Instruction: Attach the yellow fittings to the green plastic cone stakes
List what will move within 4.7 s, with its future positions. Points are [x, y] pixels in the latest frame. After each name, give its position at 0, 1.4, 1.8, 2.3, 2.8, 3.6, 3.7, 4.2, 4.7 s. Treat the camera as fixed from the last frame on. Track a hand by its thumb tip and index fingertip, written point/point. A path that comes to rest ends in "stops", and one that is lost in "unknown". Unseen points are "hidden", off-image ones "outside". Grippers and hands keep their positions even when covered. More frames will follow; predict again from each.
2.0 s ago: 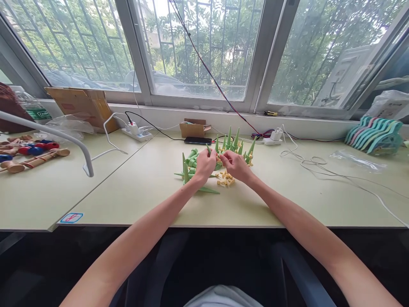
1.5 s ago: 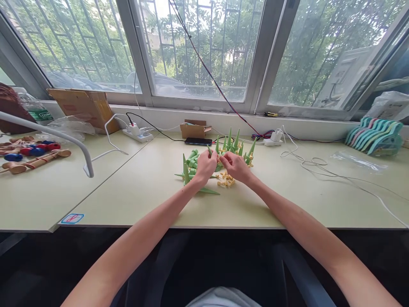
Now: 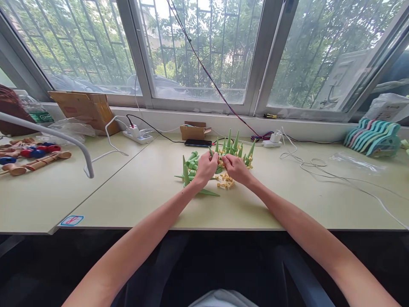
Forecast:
green plastic cone stake: [213, 157] [216, 156] [224, 160] [235, 150] [234, 150] [233, 155] [233, 155] [233, 155] hidden
left hand: [218, 153]/[218, 160] [224, 153]/[222, 159] [222, 152]/[219, 163] [223, 152]/[224, 158] [231, 176]/[233, 177] [227, 175]/[228, 182] [227, 175]/[228, 182] [228, 175]/[226, 182] [219, 149]/[220, 158]
right hand: [222, 157]/[229, 166] [227, 150]/[236, 163] [218, 164]/[221, 161] [232, 151]/[238, 158] [232, 151]/[237, 158] [230, 155]/[233, 161] [229, 156]/[233, 161] [230, 157]/[230, 159] [223, 159]/[222, 159]

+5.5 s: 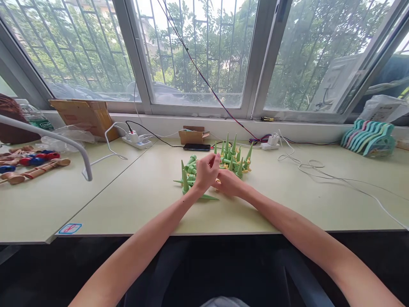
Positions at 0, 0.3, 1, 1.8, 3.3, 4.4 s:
green plastic cone stake: [208, 197] [208, 197] hidden hidden [210, 154] [218, 168]
left hand: [221, 154]/[219, 166] [225, 158]/[219, 171] [222, 156]/[216, 169] [229, 167]/[229, 174] [216, 152]/[211, 156] [219, 154]/[214, 157]
right hand: [211, 183]/[210, 183] [206, 193]/[207, 189] [211, 189]/[219, 189] [220, 173]/[222, 175] [217, 177]/[221, 177] [217, 180]/[218, 179]

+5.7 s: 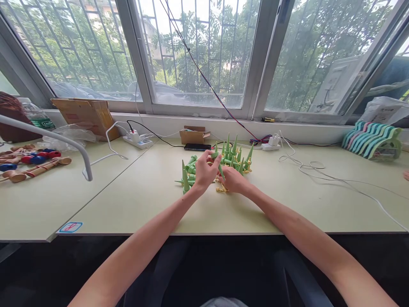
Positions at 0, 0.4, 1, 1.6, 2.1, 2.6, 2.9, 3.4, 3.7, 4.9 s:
right hand: [220, 178]/[217, 179] [218, 179]/[217, 179] [219, 180]/[217, 178] [218, 181]/[214, 177] [219, 180]/[213, 177] [220, 180]/[214, 178] [221, 180]/[218, 179] [224, 177]/[221, 178] [223, 173]/[215, 171] [223, 173]/[214, 170]

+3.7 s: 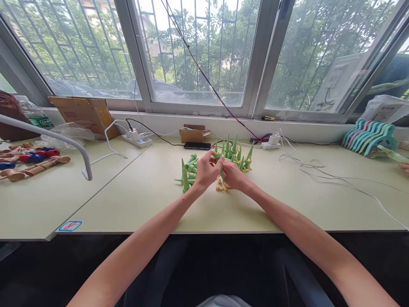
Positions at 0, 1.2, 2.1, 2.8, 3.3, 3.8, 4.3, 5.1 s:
right hand: [222, 171]/[215, 170] [223, 171]/[214, 169] [222, 162]/[223, 165] [224, 158]/[223, 160] stops

